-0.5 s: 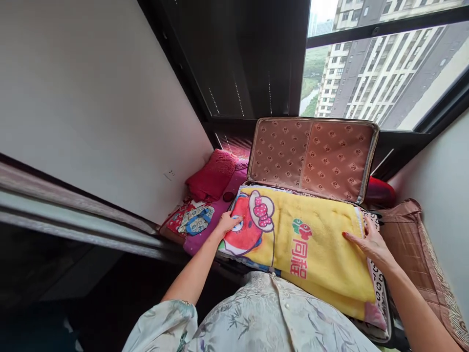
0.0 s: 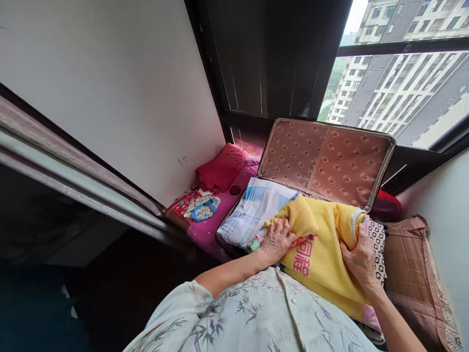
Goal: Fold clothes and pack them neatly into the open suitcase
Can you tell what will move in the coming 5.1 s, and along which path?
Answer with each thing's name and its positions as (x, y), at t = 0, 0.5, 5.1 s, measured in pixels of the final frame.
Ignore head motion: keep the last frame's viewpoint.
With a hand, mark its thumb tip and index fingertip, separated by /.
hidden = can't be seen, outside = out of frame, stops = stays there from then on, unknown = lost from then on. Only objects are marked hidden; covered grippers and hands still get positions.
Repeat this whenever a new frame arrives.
yellow cartoon towel: (322, 249) (312, 244) (168, 196)
left hand: (289, 238)/(291, 236) (272, 227)/(267, 216) unknown
right hand: (341, 238)/(359, 221) (342, 249)/(352, 236) (228, 226)/(227, 218)

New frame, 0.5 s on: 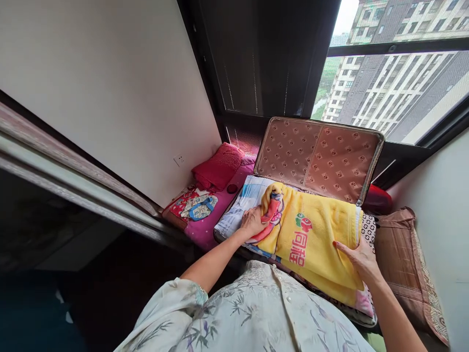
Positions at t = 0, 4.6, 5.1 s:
yellow cartoon towel: (308, 238) (165, 196) (165, 196)
right hand: (336, 241)/(345, 228) (226, 221)/(224, 214) (229, 223)/(233, 221)

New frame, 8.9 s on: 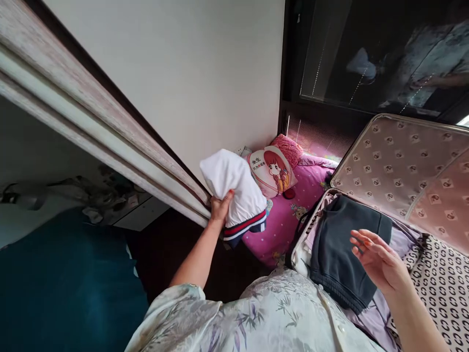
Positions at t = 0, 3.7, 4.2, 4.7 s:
white garment with navy and red striped hem: (236, 194) (247, 201) stops
beige garment with black monogram pattern: (440, 288) outside (289, 210) (222, 172)
right hand: (367, 241)/(360, 232) outside (315, 271)/(301, 241) (315, 269)/(313, 249)

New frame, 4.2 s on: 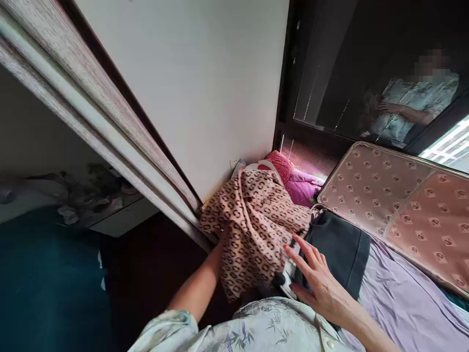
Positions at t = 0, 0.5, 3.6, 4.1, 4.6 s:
beige garment with black monogram pattern: (278, 217) (216, 179) (239, 188) stops
black folded garment: (339, 252) (339, 252) (251, 242) (264, 240) (265, 232)
right hand: (297, 278)/(286, 248) (298, 279)/(297, 259) (309, 282)/(307, 275) (333, 311)/(332, 307) (389, 344)/(393, 335)

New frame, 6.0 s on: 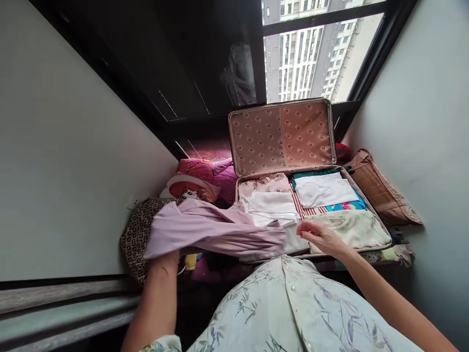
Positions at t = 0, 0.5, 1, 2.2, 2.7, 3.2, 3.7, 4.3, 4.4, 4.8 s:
lilac garment: hidden hidden (207, 207) hidden (220, 200) stops
right hand: (300, 236)/(300, 240) (301, 244)/(302, 244) (306, 253)/(308, 254) (297, 261)/(300, 264) (289, 257)/(291, 260) (296, 257)/(297, 258) (293, 214)/(294, 213) (297, 212)/(297, 210) (295, 212)/(295, 211) (287, 216)/(287, 209)

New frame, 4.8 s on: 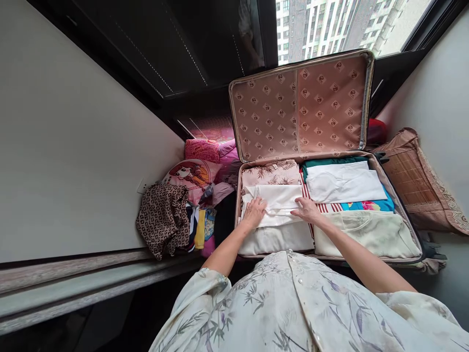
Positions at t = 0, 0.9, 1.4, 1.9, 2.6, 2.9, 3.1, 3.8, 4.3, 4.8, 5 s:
white folded clothes: (273, 204) (278, 206) (281, 211) (272, 237) (276, 233) (276, 244) (276, 244) (274, 207) (271, 215) (268, 175) (268, 175)
left hand: (263, 211)/(267, 205) (264, 211)/(269, 202) (250, 211)/(256, 209) (265, 229)/(266, 225) (263, 233)/(265, 215) (262, 247)/(267, 239) (258, 243)/(263, 236) (261, 207)/(254, 195) (256, 213)/(252, 209) (269, 193)/(270, 171) (271, 193)/(273, 172)
right hand: (293, 211)/(293, 203) (292, 170)/(297, 179) (320, 168)/(316, 171) (271, 262)/(268, 254) (294, 229)/(292, 222) (295, 250)/(290, 242) (297, 242)/(294, 235) (290, 206)/(291, 197) (291, 217)/(289, 212) (288, 177)/(293, 170) (288, 178)/(293, 172)

